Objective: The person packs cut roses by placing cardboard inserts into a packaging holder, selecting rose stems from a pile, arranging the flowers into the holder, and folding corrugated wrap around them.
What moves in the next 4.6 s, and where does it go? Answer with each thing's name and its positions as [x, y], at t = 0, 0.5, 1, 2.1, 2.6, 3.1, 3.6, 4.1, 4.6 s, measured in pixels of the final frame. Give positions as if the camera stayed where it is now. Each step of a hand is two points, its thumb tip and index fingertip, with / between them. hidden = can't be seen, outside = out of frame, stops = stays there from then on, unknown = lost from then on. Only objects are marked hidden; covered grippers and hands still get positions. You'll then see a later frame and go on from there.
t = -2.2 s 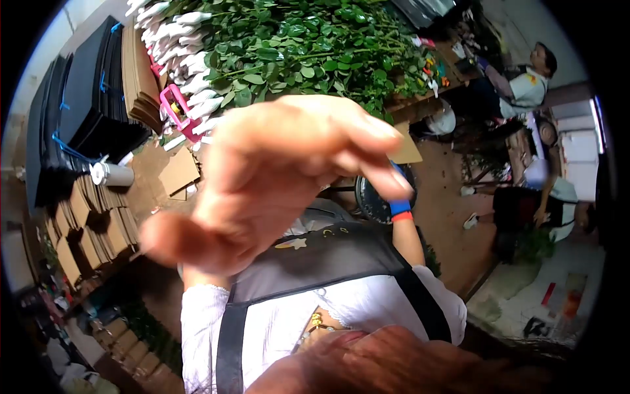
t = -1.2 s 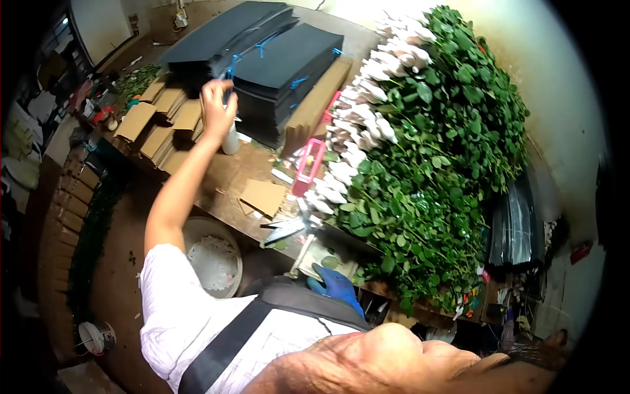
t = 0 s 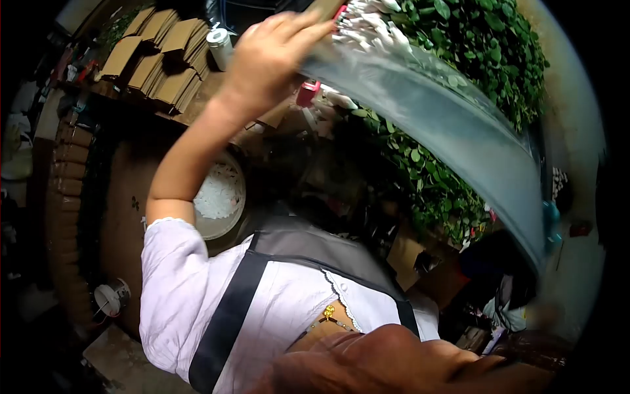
black corrugated wrap sheet: [433, 128] [390, 195] [353, 177] [353, 148] [361, 146] [356, 154] [367, 158] [397, 176] [397, 164]
brown cardboard insert: [276, 116] [276, 116] [276, 116] [276, 116] [258, 99] [330, 167] [334, 164] [354, 167] [359, 161]
left hand: [315, 55]/[325, 26] [360, 185]/[355, 221] [330, 183]/[337, 169] [329, 184]/[342, 159] [329, 163]/[343, 160] [320, 179]/[327, 168] [321, 171]/[324, 169] [321, 182]/[331, 176] [321, 182]/[331, 176]
right hand: [519, 198]/[527, 177] [423, 174]/[421, 165] [367, 151]/[372, 147] [311, 181]/[312, 168] [269, 117]/[264, 103] [335, 179]/[337, 186] [335, 177]/[338, 184] [425, 195]/[415, 189] [422, 191]/[418, 191]

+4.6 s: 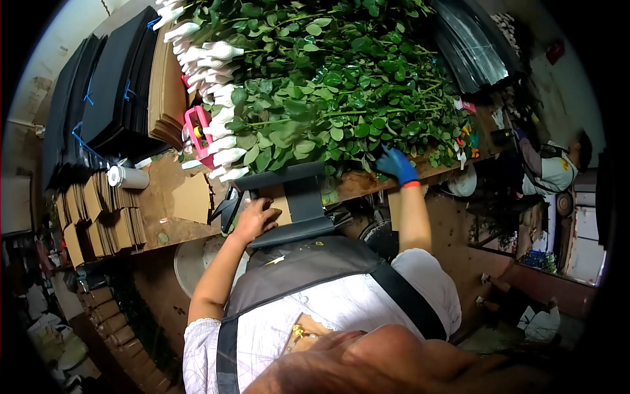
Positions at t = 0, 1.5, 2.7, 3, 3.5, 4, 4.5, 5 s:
leafy rose stem: [340, 165] [330, 205] [318, 209] [318, 209] [318, 209] [318, 209] [318, 209] hidden
leafy rose stem: hidden [300, 118] [325, 195] [324, 196] [324, 196] [324, 196] hidden hidden
leafy rose stem: hidden hidden [304, 136] [289, 110] [272, 64] [298, 103] [323, 195] [318, 196]
left hand: [274, 223]/[278, 213] [277, 227]/[277, 217] [278, 227]/[274, 197] [278, 217]/[274, 204] [277, 215]/[275, 207] [277, 212]/[272, 209] [279, 212]/[268, 198] [278, 214]/[274, 196]
right hand: [378, 149]/[376, 149] [324, 127]/[322, 116] [338, 146]/[337, 138] [313, 116]/[307, 105] [303, 81]/[296, 63] [345, 119]/[339, 103] [351, 185]/[346, 178] [333, 104]/[324, 93]

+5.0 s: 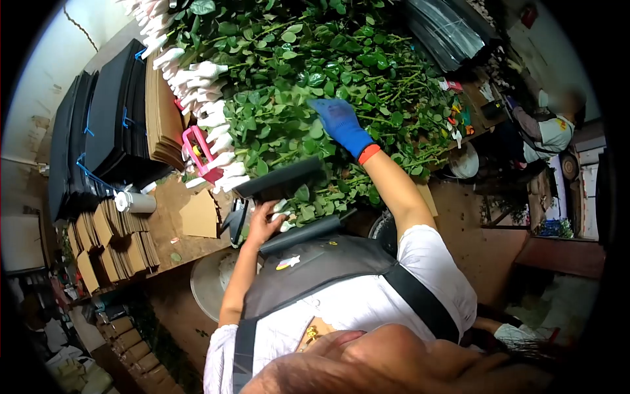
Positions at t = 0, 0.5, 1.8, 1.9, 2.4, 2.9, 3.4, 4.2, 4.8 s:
leafy rose stem: hidden [292, 65] [306, 77] [306, 93] [336, 188] [326, 200] hidden hidden hidden
leafy rose stem: hidden hidden hidden hidden hidden [319, 127] [280, 57] [305, 126] [299, 194]
right hand: [318, 102]/[308, 93] [309, 77]/[296, 60] [371, 72]/[361, 57] [372, 85]/[361, 72] [383, 162]/[374, 157] [360, 142]/[353, 129] [325, 46]/[306, 32] [371, 121]/[357, 109] [304, 200]/[303, 182]

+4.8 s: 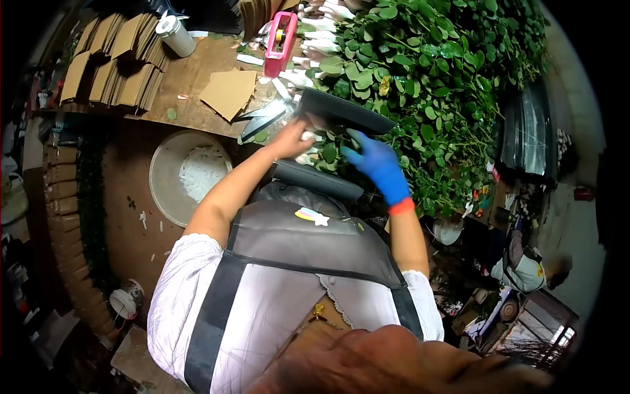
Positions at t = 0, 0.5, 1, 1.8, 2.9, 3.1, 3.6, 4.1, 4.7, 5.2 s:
bunch of white bud sleeves: [306, 148] [308, 138] [279, 106] [296, 134] [269, 161] [271, 167] [178, 174] hidden hidden hidden
left hand: [314, 141]/[308, 126] [314, 136]/[307, 126] [285, 115]/[283, 116] [303, 135]/[292, 135] [292, 154]/[286, 147] [293, 152]/[287, 153] [239, 156]/[233, 149] [300, 162]/[297, 123] [304, 152]/[302, 128] [308, 145]/[301, 131]
right hand: [349, 152]/[356, 137] [331, 135]/[338, 124] [333, 136]/[338, 127] [327, 144]/[336, 139] [317, 162]/[322, 158] [317, 157]/[319, 157] [306, 159]/[309, 157] [315, 154]/[320, 151] [316, 144]/[322, 142] [321, 147]/[330, 141]

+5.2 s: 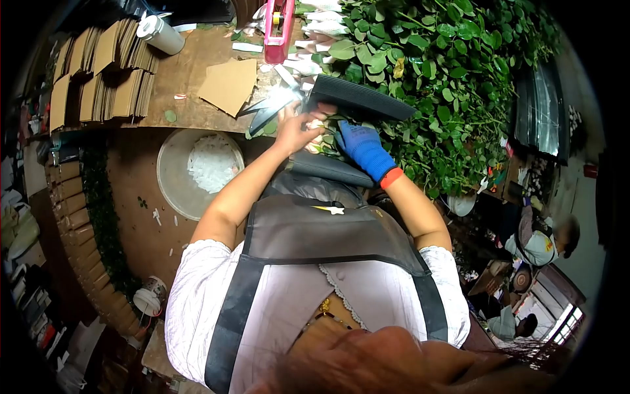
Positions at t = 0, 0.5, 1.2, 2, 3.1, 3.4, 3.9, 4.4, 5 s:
black corrugated wrap sheet: hidden hidden hidden outside [357, 86] [378, 85] [361, 73] [374, 60] [373, 65]
brown cardboard insert: [228, 86] [228, 86] [228, 86] [228, 86] [228, 86] [228, 86] [228, 86] [220, 83] [328, 132]
left hand: [321, 133]/[312, 119] [322, 123]/[312, 112] [321, 123]/[311, 108] outside [305, 117]/[293, 122] [329, 139]/[336, 127] [330, 145]/[335, 125] [330, 137]/[344, 119] [325, 142]/[331, 126]
right hand: [335, 134]/[343, 127] [336, 129]/[338, 122] [329, 126]/[330, 119] [332, 150]/[332, 130] [347, 153]/[351, 144] [341, 155]/[343, 144] [326, 106]/[330, 84] [228, 94]/[229, 78] [338, 137]/[341, 145]

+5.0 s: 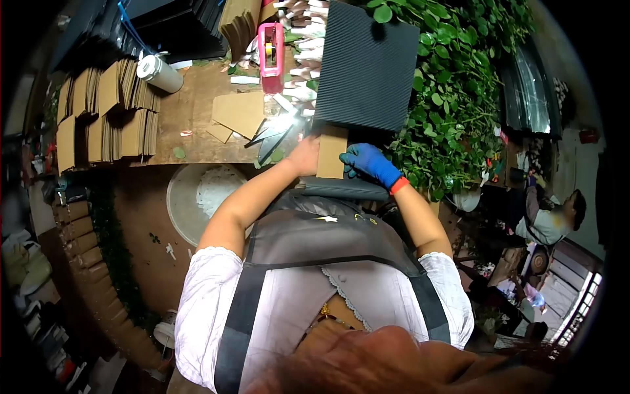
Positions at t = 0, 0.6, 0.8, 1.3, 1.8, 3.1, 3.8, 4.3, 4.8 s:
leafy rose stem: hidden hidden [416, 102] [435, 114] [460, 105] [392, 179] [402, 183] hidden hidden
leafy rose stem: hidden hidden hidden hidden hidden [451, 78] [485, 161] [414, 177] hidden
left hand: [330, 163]/[334, 146] [327, 158]/[326, 153] [329, 158]/[328, 155] [329, 158]/[329, 154] [327, 162]/[329, 156] [329, 175]/[332, 167] [330, 172]/[325, 166] stops
right hand: [341, 157]/[346, 163] [365, 153]/[365, 151] [427, 126]/[429, 118] [477, 147]/[480, 135] [501, 161]/[505, 149] [468, 109]/[471, 97] [493, 187]/[498, 175] [434, 186]/[429, 176] [392, 207]/[384, 185]

